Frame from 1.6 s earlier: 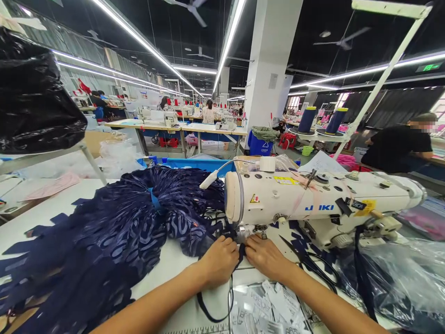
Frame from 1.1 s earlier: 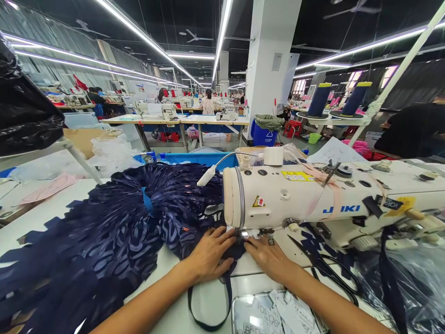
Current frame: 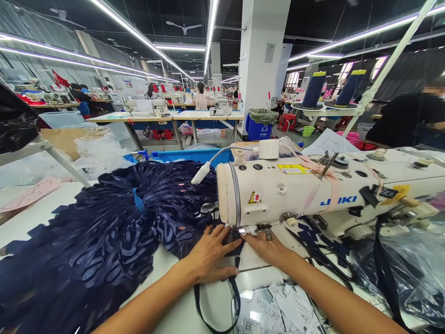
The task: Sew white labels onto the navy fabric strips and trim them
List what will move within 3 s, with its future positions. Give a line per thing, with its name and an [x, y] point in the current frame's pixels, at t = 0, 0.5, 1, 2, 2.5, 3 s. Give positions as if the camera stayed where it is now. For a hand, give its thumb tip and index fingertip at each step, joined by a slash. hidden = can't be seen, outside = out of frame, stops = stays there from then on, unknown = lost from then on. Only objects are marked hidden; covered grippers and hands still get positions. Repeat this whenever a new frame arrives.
looped navy fabric strap: [232, 267] [233, 267] [234, 266] [237, 261] [221, 317] [191, 321]
left hand: [239, 274]/[243, 241] [239, 272]/[242, 240] [241, 265]/[241, 237] [247, 263]/[244, 244] outside [188, 299]/[186, 293]
right hand: [256, 238]/[241, 235] [255, 236]/[241, 233] [259, 237]/[242, 231] [258, 239]/[249, 240] [252, 326]/outside [327, 266]/[323, 267]

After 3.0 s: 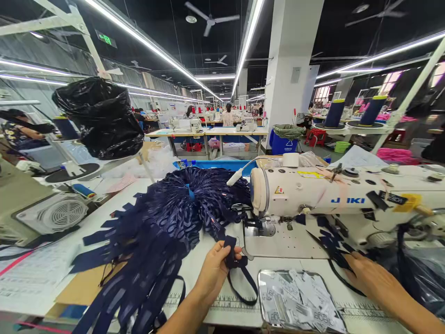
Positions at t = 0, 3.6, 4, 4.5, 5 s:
bundle of navy fabric strips: [170, 213] [154, 239] [158, 241] [159, 238] [159, 235]
black scissors: [335, 256] hidden outside outside outside
left hand: [233, 246]/[229, 247] outside outside outside outside

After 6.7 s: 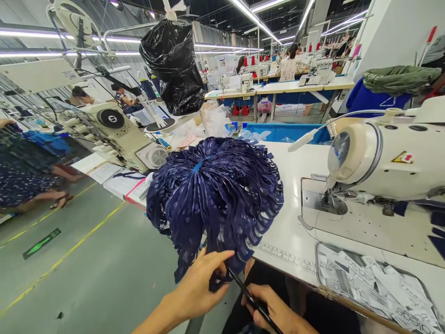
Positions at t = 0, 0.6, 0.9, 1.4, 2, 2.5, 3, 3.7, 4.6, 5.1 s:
black scissors: [252, 301] [260, 304] [265, 306] [269, 294] [270, 295] [266, 297] [266, 305] [276, 305] [281, 303] [287, 320]
left hand: [219, 283]/[233, 263] [232, 276]/[239, 272] [232, 273]/[235, 276] [228, 273]/[231, 275] [239, 255]/[239, 263] [233, 273]/[236, 278] [236, 277]/[246, 267] [243, 279]/[241, 283] [250, 277]/[260, 264] [247, 298]/[254, 308]
right hand: [254, 317]/[243, 313] [256, 317]/[253, 314] [261, 323]/[260, 319] [259, 305]/[261, 306] [262, 304]/[261, 306] [262, 314]/[261, 310] [260, 322]/[259, 314] [270, 320]/[269, 318] [274, 315]/[271, 310] outside/[277, 329]

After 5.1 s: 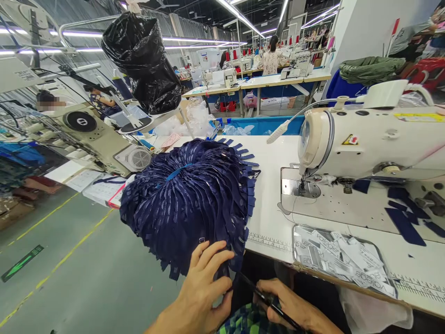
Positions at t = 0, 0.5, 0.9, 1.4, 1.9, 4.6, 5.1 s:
bundle of navy fabric strips: [188, 197] [188, 198] [189, 201] [189, 209] [185, 217] [192, 196] [185, 209]
black scissors: [266, 301] [259, 285] [256, 271] [240, 278] [251, 280] hidden hidden
left hand: [224, 285]/[230, 294] [223, 254]/[218, 262] [228, 256]/[223, 261] [234, 274]/[237, 265] [216, 284]/[221, 293] [178, 179]/[184, 173] [244, 270]/[244, 279]
right hand: [266, 316]/[258, 310] [260, 297]/[255, 300] [253, 288]/[254, 292] [227, 273]/[230, 264] [233, 280]/[232, 279] unknown

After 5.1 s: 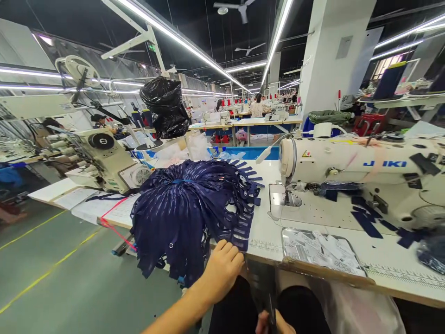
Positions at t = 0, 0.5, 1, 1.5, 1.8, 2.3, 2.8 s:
bundle of navy fabric strips: [191, 206] [194, 215] [201, 210] [203, 206] [202, 205] [200, 206] [196, 205]
black scissors: hidden outside [245, 323] [250, 314] [248, 304] [248, 288] [248, 290]
left hand: [241, 260]/[241, 269] [185, 328]/[193, 331] [203, 316]/[211, 301] [217, 281]/[221, 284] [221, 281]/[225, 287] [221, 282]/[217, 279] [226, 269]/[235, 263]

